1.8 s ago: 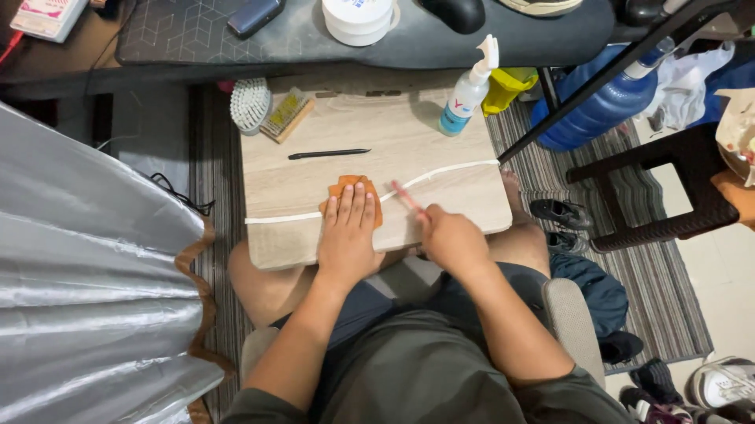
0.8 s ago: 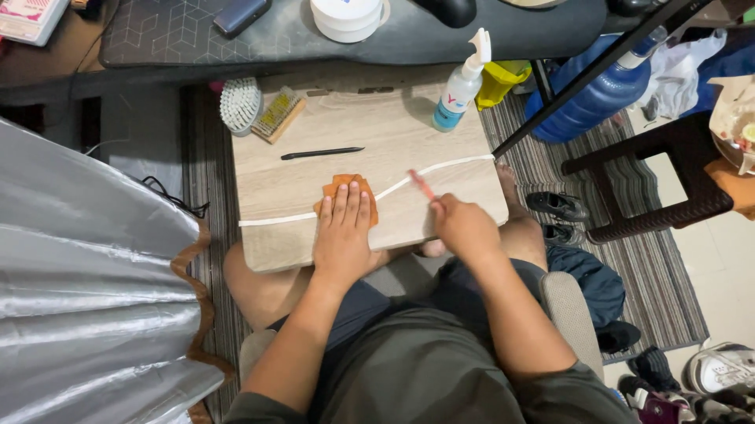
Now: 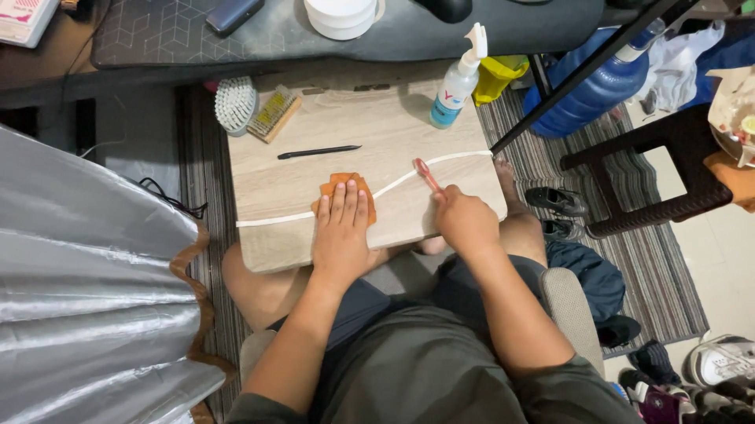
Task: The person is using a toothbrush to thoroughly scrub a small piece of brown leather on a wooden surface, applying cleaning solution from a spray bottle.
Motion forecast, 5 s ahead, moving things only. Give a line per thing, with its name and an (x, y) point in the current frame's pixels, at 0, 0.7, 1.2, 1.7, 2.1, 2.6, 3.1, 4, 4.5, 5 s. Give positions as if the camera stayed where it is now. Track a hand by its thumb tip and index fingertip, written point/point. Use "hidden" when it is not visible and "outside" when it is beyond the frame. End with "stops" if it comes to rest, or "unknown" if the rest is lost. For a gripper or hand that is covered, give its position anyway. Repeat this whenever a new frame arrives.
pink toothbrush: (429, 179) (421, 178) (410, 187) (388, 208) (428, 178) (424, 183) (399, 201) (434, 177) (395, 200) (387, 207)
right hand: (440, 194)/(450, 204) (432, 194)/(442, 203) (423, 202)/(433, 210) (401, 224)/(414, 229) (437, 197)/(449, 203) (436, 199)/(447, 206) (411, 216)/(422, 221) (445, 193)/(454, 201) (404, 216)/(411, 226) (395, 222)/(396, 233)

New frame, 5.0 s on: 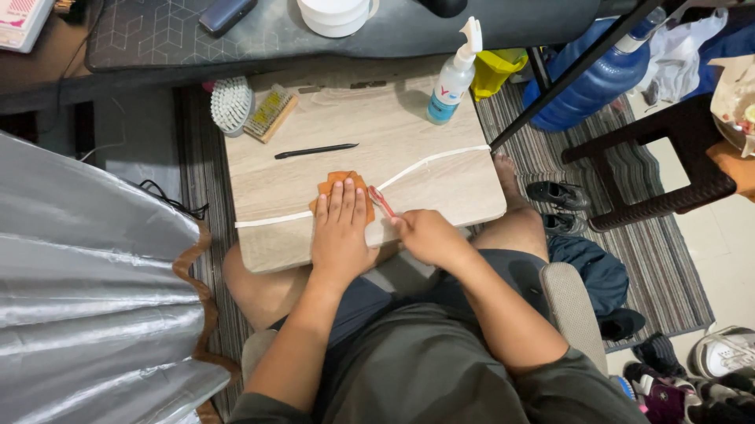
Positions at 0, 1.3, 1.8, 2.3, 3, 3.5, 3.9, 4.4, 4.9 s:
pink toothbrush: (385, 205) (412, 184) (413, 181) (388, 199) (385, 202) (384, 201) (401, 188) (390, 197) (382, 201)
left hand: (370, 243)/(360, 191) (376, 241)/(361, 189) (376, 242)/(361, 189) (371, 241)/(362, 191) (371, 243)/(360, 191) (388, 230)/(373, 194) (368, 215)/(357, 200) (361, 214)/(352, 202) (360, 213)/(351, 198)
right hand: (393, 220)/(395, 231) (422, 201)/(429, 211) (423, 197)/(434, 210) (401, 211)/(411, 222) (395, 216)/(406, 227) (392, 217)/(400, 230) (410, 207)/(420, 214) (400, 212)/(413, 222) (393, 215)/(402, 226)

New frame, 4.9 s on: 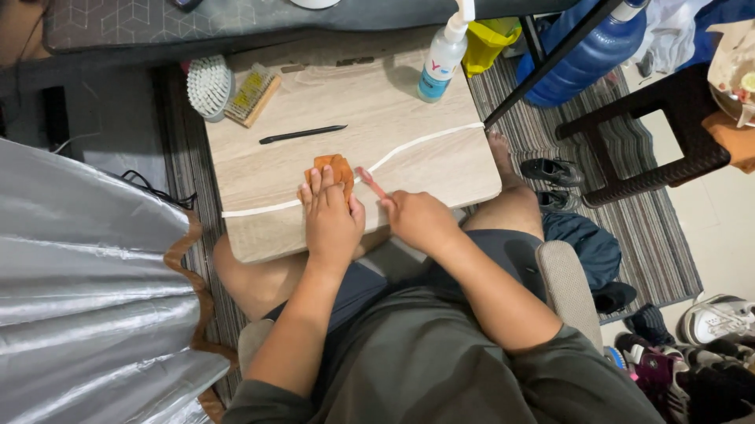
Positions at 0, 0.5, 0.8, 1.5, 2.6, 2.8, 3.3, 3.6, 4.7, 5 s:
pink toothbrush: (374, 185) (373, 186) (400, 165) (403, 164) (372, 190) (396, 171) (372, 191) (411, 158) (377, 187) (416, 156)
right hand: (385, 199)/(395, 210) (386, 201)/(397, 211) (411, 180)/(422, 190) (412, 179)/(424, 189) (384, 204)/(395, 213) (407, 186)/(418, 196) (384, 203)/(395, 214) (419, 174)/(429, 186) (390, 200)/(402, 209) (426, 172)/(435, 184)

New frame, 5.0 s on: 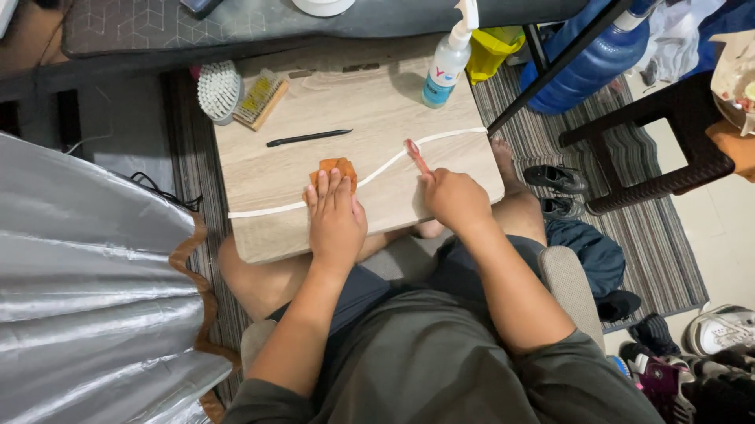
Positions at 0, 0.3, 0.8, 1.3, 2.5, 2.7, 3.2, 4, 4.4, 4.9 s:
pink toothbrush: (419, 160) (372, 196) (401, 170) (407, 165) (403, 169) (402, 169) (402, 169) (407, 165) (379, 188) (376, 193)
right hand: (428, 175)/(437, 188) (383, 210)/(391, 221) (410, 188)/(420, 201) (418, 181)/(428, 192) (413, 183)/(425, 194) (413, 186)/(426, 197) (412, 183)/(425, 194) (417, 181)/(428, 191) (393, 202)/(403, 209) (387, 207)/(397, 217)

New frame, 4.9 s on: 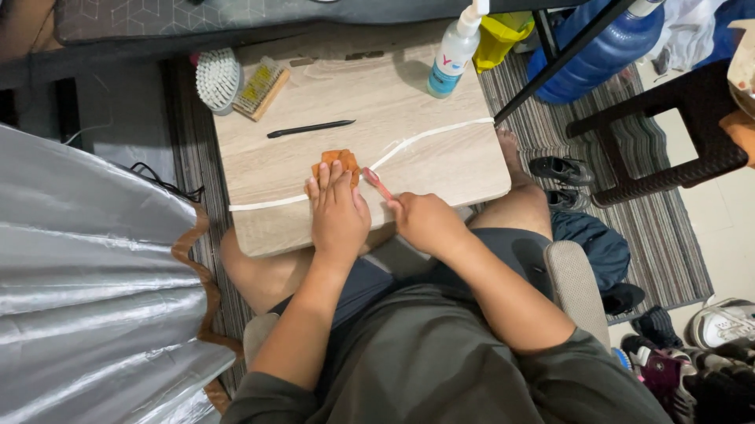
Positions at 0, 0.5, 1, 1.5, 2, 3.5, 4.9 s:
pink toothbrush: (380, 186) (417, 155) (399, 167) (378, 182) (406, 156) (411, 160) (419, 146)
right hand: (391, 201)/(400, 211) (425, 172)/(438, 183) (412, 180)/(420, 194) (391, 196)/(400, 203) (415, 175)/(425, 184) (417, 182)/(428, 189) (426, 163)/(438, 181)

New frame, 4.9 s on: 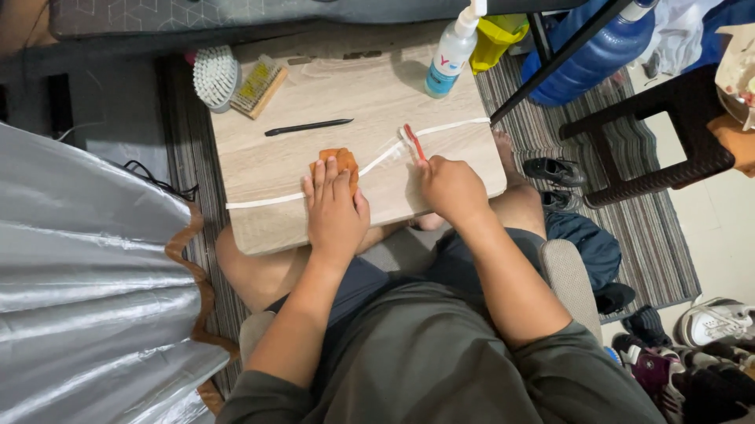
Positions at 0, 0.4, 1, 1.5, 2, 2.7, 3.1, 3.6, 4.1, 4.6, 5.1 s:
pink toothbrush: (416, 145) (437, 134) (382, 177) (375, 181) (420, 147) (450, 138) (459, 135) (381, 177) (410, 155) (438, 143) (441, 142)
right hand: (423, 162)/(435, 179) (445, 152)/(454, 167) (397, 193)/(406, 198) (389, 197)/(400, 204) (430, 165)/(442, 174) (460, 158)/(465, 173) (466, 153)/(472, 167) (394, 190)/(405, 200) (421, 176)/(434, 187) (445, 162)/(458, 174) (452, 159)/(459, 174)

